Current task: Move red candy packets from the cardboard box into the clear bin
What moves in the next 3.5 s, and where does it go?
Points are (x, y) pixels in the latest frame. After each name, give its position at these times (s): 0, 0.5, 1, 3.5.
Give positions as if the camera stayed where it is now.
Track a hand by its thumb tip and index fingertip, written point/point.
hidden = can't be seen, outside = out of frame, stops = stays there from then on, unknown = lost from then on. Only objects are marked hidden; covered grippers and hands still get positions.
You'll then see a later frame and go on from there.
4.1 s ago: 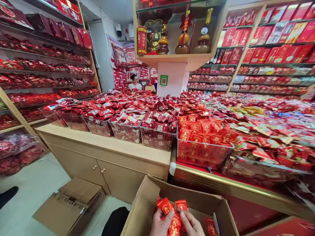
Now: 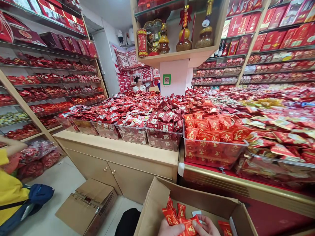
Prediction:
bunch of red candy packets: hidden (181, 224) (181, 225) (171, 217)

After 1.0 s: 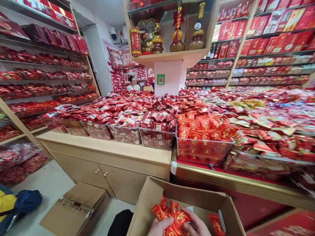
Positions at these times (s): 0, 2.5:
bunch of red candy packets: (173, 221) (164, 214)
left hand: (172, 216)/(176, 214) (169, 205)/(169, 212)
right hand: (184, 221)/(180, 208) (197, 128)/(194, 122)

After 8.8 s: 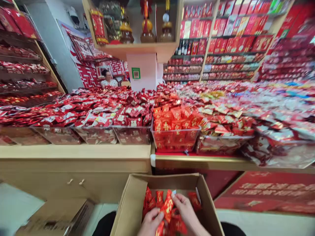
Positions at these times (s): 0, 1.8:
right hand: (172, 191)/(172, 200) (176, 146)/(174, 141)

